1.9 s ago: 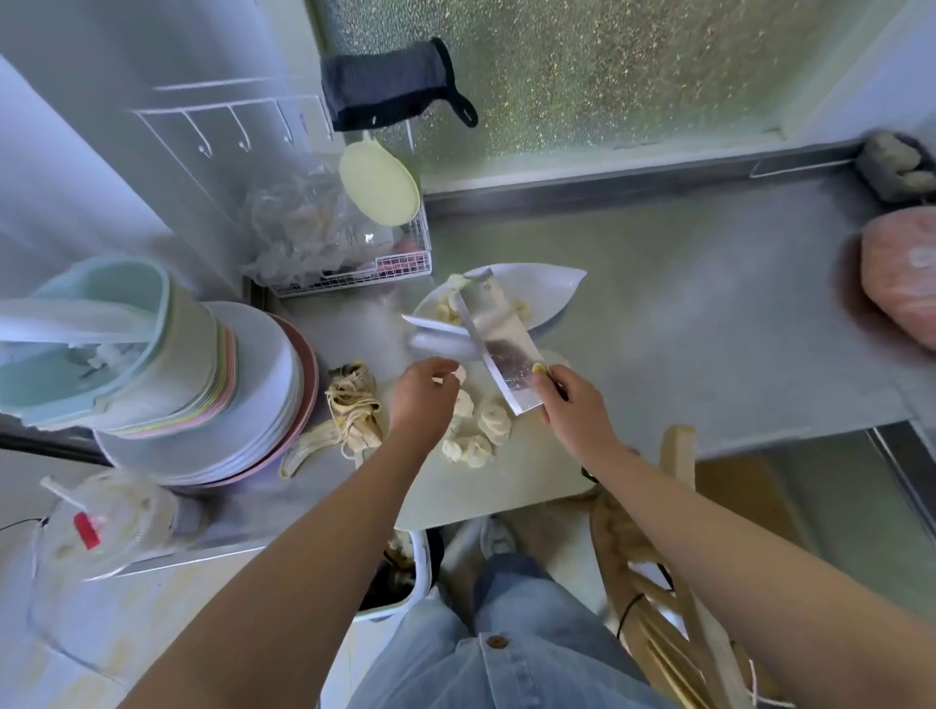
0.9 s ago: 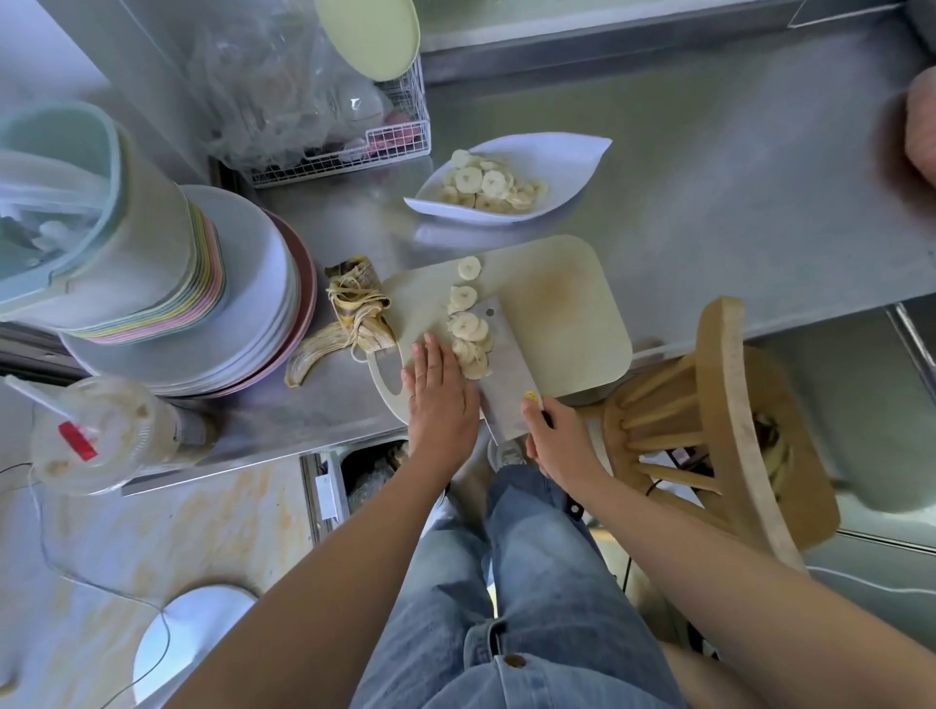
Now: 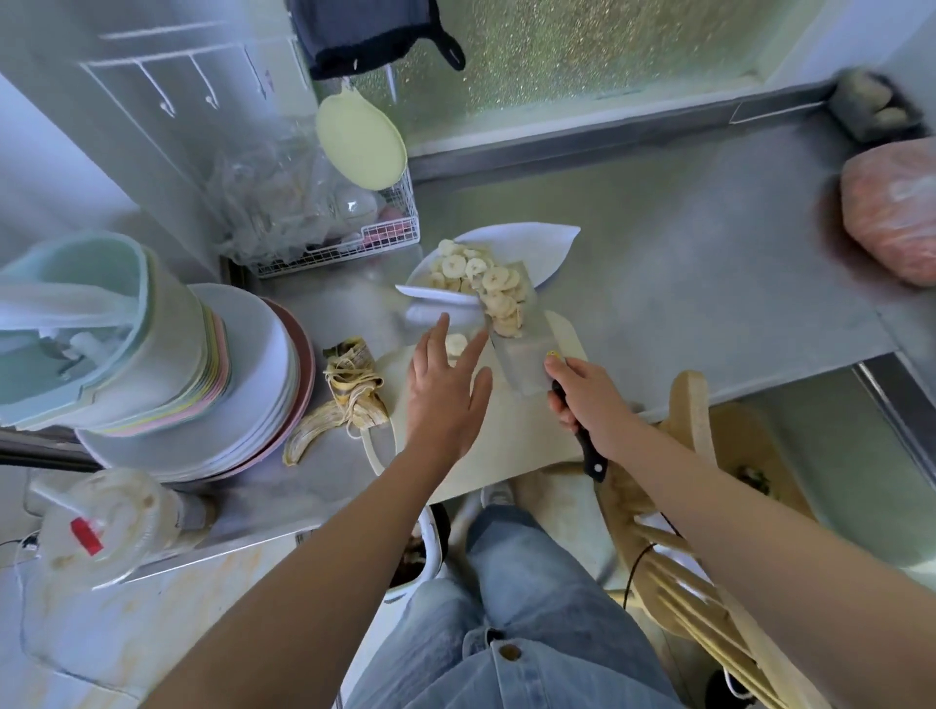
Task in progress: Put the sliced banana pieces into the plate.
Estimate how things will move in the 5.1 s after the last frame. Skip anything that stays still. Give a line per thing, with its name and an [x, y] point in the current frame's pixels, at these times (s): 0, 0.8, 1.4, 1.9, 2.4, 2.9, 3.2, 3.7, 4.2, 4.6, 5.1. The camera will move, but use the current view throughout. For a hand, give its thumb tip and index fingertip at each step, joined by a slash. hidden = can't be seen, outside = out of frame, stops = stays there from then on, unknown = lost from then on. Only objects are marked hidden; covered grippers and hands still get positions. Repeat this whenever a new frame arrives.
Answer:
steel cleaver with black handle: [529, 344] [569, 269] [579, 278] [575, 278] [572, 265] [572, 266] [574, 255] [542, 258] [546, 258] [515, 340] [517, 366]
heap of banana slices: [503, 300] [526, 247] [532, 245] [502, 261] stops
left hand: [482, 367]/[481, 328] [554, 265]/[547, 256] [571, 257]/[566, 237] [541, 264]/[530, 241] [560, 262]/[556, 235] [546, 250]/[539, 223] [514, 236]/[487, 229] [456, 230]/[487, 247] [486, 250]/[480, 249] [428, 340]/[426, 330] [429, 387]/[421, 385]
right hand: [546, 360]/[555, 384] [579, 274]/[583, 300] [586, 282]/[590, 305] [597, 287]/[604, 308] [589, 274]/[598, 298] [594, 277]/[604, 299] [601, 269]/[620, 293] [578, 266]/[598, 295] [576, 266]/[594, 297] [556, 347]/[577, 380] [548, 378]/[565, 414]

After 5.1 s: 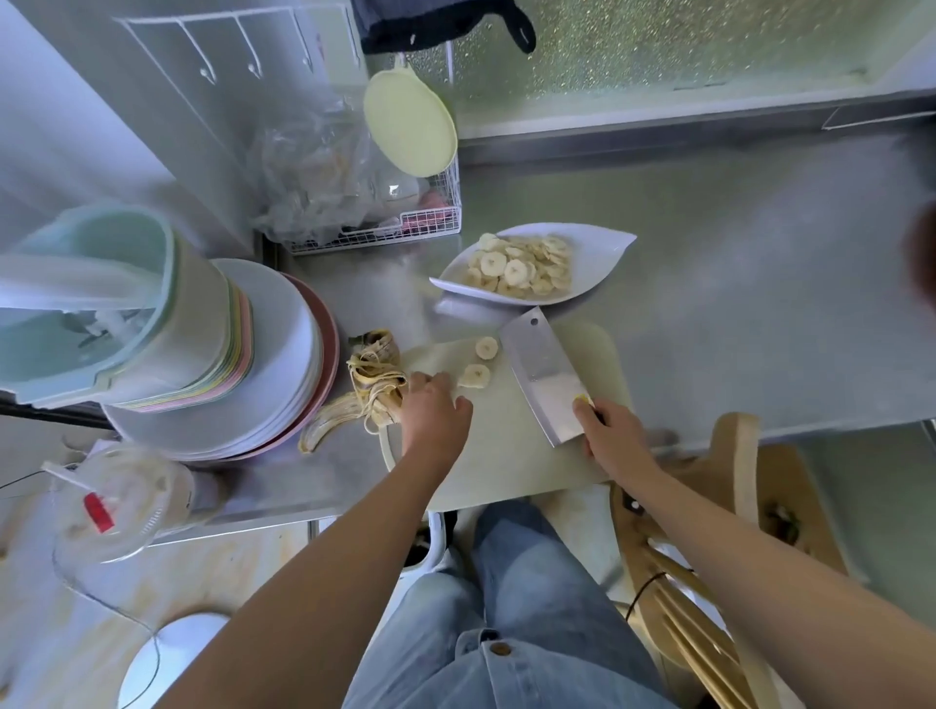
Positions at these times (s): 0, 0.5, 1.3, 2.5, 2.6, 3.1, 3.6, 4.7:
steel cleaver with black handle: [547, 382] [512, 407] [597, 301] [613, 294] [614, 295] [613, 278] [591, 280] [676, 289]
pair of banana slices: [480, 363] [468, 371] [556, 257] [554, 246] stops
left hand: [452, 394]/[445, 390] [464, 396]/[462, 371] [566, 309]/[568, 290] [603, 272]/[600, 256] [587, 269]/[587, 248] [549, 198]/[547, 240] [494, 228]/[547, 248] [531, 277]/[527, 265]
right hand: [579, 399]/[592, 439] [545, 417]/[566, 453] [619, 321]/[631, 341] [643, 310]/[652, 333] [643, 309]/[656, 333] [648, 294]/[666, 320] [629, 294]/[651, 324] [669, 334]/[686, 316]

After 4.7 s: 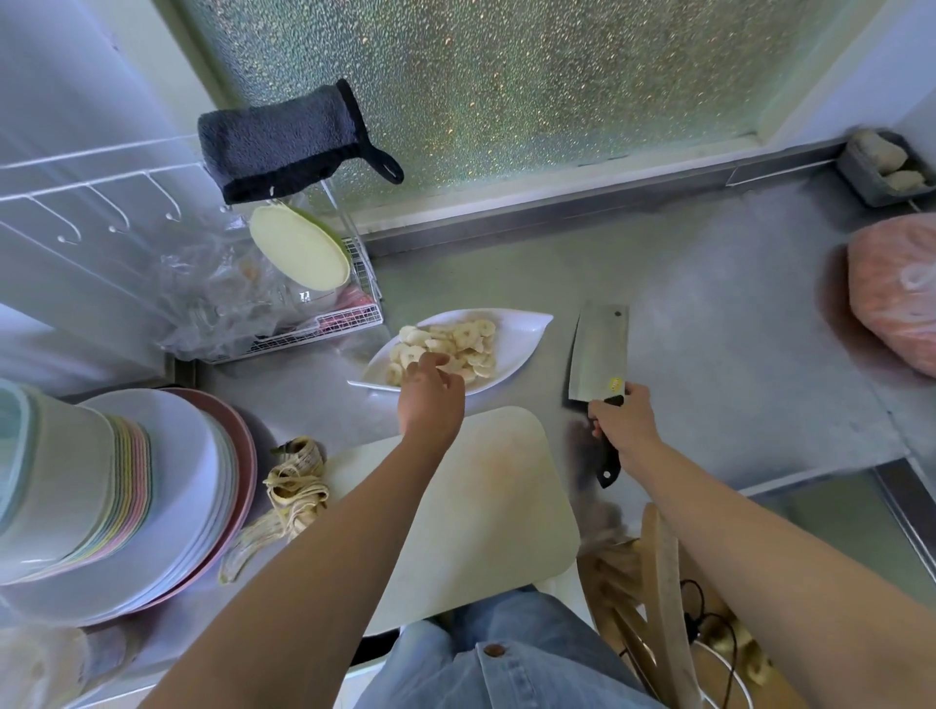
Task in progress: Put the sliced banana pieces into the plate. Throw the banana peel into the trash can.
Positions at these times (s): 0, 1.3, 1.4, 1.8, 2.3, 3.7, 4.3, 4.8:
banana peel: [292, 494] [309, 473] [308, 480] [319, 469] [326, 471] [345, 566] [341, 590] [343, 631]
left hand: [447, 373]/[445, 358] [331, 502]/[285, 471] [327, 518]/[274, 472] [320, 517]/[283, 450] [288, 510]/[303, 469] outside/[248, 680] outside outside
right hand: [594, 412]/[611, 391] [460, 500]/[449, 452] [458, 502]/[449, 453] [457, 505]/[449, 456] [452, 478]/[445, 443] [238, 644]/[231, 673] outside [315, 697]/[297, 664]

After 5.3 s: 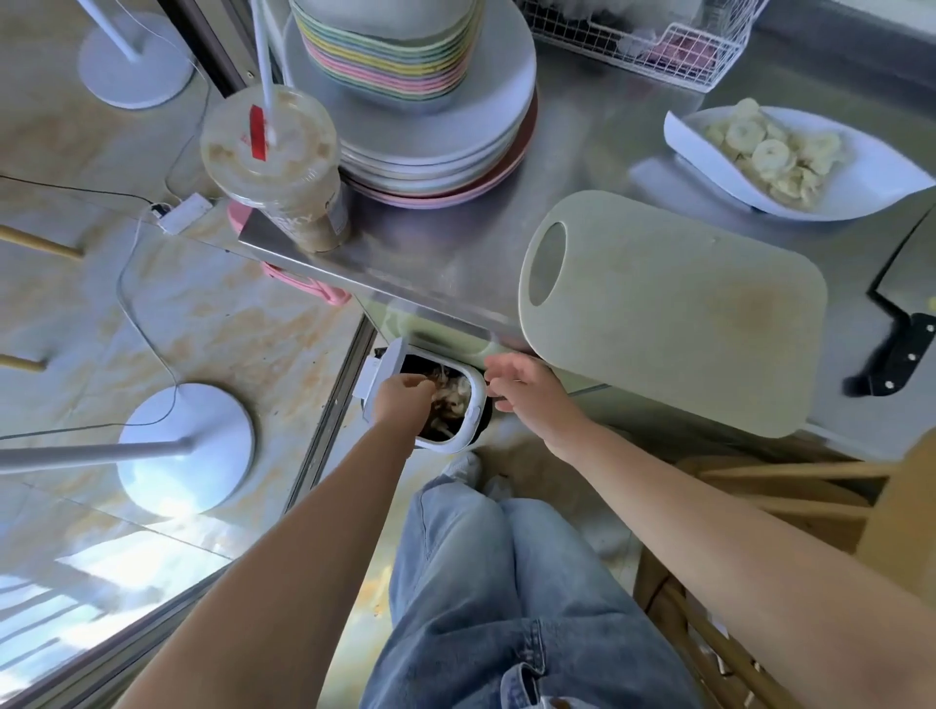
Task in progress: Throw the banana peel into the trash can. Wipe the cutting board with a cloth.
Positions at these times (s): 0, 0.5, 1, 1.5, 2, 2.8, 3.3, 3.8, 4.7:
left hand: [429, 384]/[430, 380] [436, 382]/[444, 369] [435, 390]/[441, 367] [392, 387]/[408, 347] [360, 386]/[370, 360] [354, 390]/[367, 370] [352, 385]/[367, 366] [360, 375]/[372, 358] [550, 310]/[567, 274]
right hand: [495, 382]/[481, 363] [511, 366]/[487, 353] [451, 394]/[437, 376] [448, 384]/[443, 379] [453, 372]/[441, 369] [422, 377]/[427, 369] [414, 368]/[420, 369] [413, 357]/[409, 359] [637, 312]/[630, 284]

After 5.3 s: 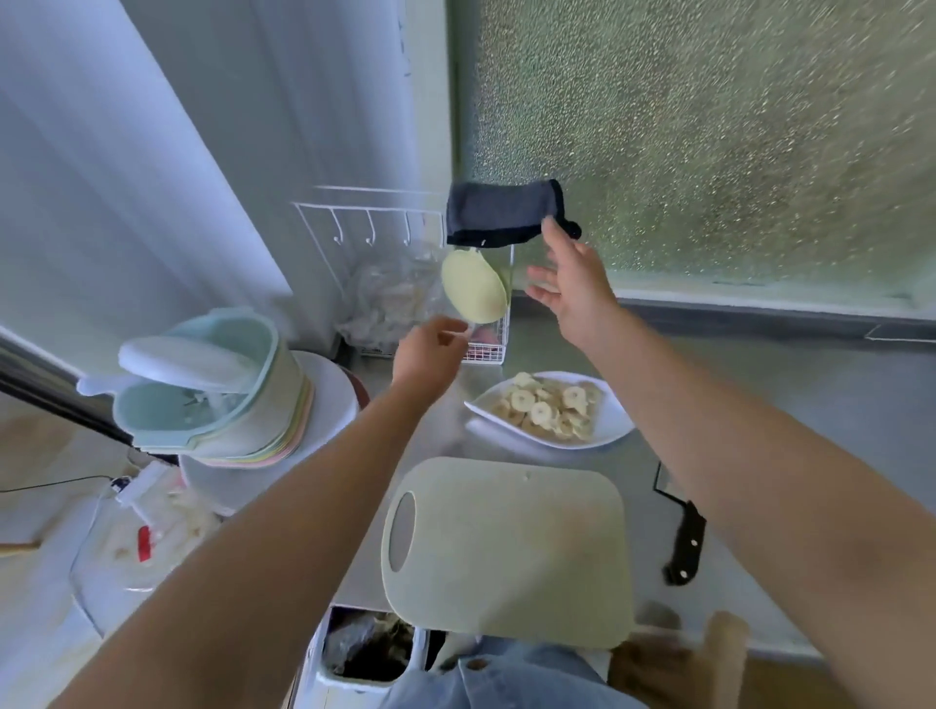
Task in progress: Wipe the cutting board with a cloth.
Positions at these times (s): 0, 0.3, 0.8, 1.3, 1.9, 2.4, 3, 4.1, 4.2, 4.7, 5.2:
dark grey cloth: [505, 212] [502, 212] [532, 243] [523, 478] [592, 500] [477, 505] [456, 546] [429, 612] [420, 611] [299, 708] outside
left hand: [460, 339]/[468, 327] [449, 299]/[459, 286] [432, 263]/[469, 291] [501, 449]/[523, 450] [426, 551]/[426, 495] [432, 580]/[425, 491] [403, 608]/[399, 515] [362, 574]/[370, 529] [339, 584]/[352, 562] [261, 691]/outside outside
right hand: [542, 221]/[541, 238] [524, 214]/[532, 225] [573, 218]/[548, 217] [493, 466]/[530, 439] [590, 514]/[609, 499] [497, 517]/[481, 496] [476, 562]/[455, 539] [435, 618]/[420, 608] [419, 621]/[408, 625] [324, 679]/[337, 698] outside/[242, 693]

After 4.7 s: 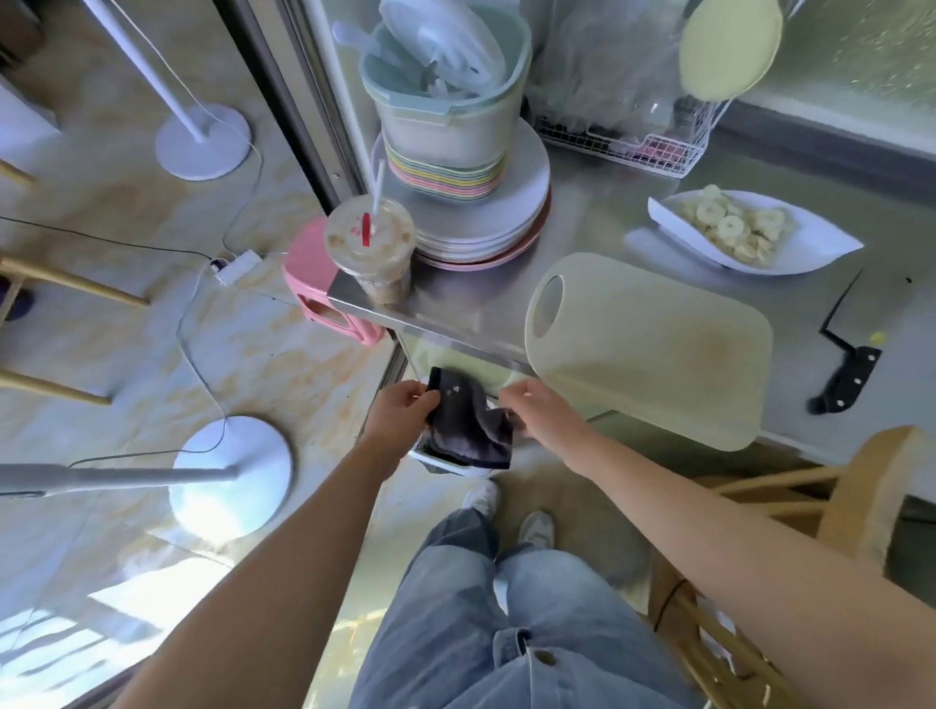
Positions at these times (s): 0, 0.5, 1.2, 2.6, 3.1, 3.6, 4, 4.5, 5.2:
steel cleaver with black handle: [861, 319] [861, 319] [861, 319] [870, 311] [852, 253] [882, 196] [814, 219] outside outside
dark grey cloth: [467, 420] [421, 439] [424, 406] [762, 301] [806, 295] [745, 229] [729, 215] [779, 231] [768, 256]
left hand: [436, 399]/[437, 409] [401, 422]/[410, 430] [400, 387]/[409, 396] [777, 284]/[754, 301] [811, 266]/[822, 283] [736, 215]/[736, 220] [723, 201]/[742, 203] [762, 221]/[773, 222] [751, 252]/[776, 238]
right hand: [497, 399]/[510, 415] [429, 417]/[411, 401] [428, 404]/[434, 380] [828, 367]/[876, 364] [876, 313]/[862, 316] [871, 275]/[877, 273] [822, 313]/[829, 299] [927, 343]/[930, 344] [833, 251]/[820, 256]

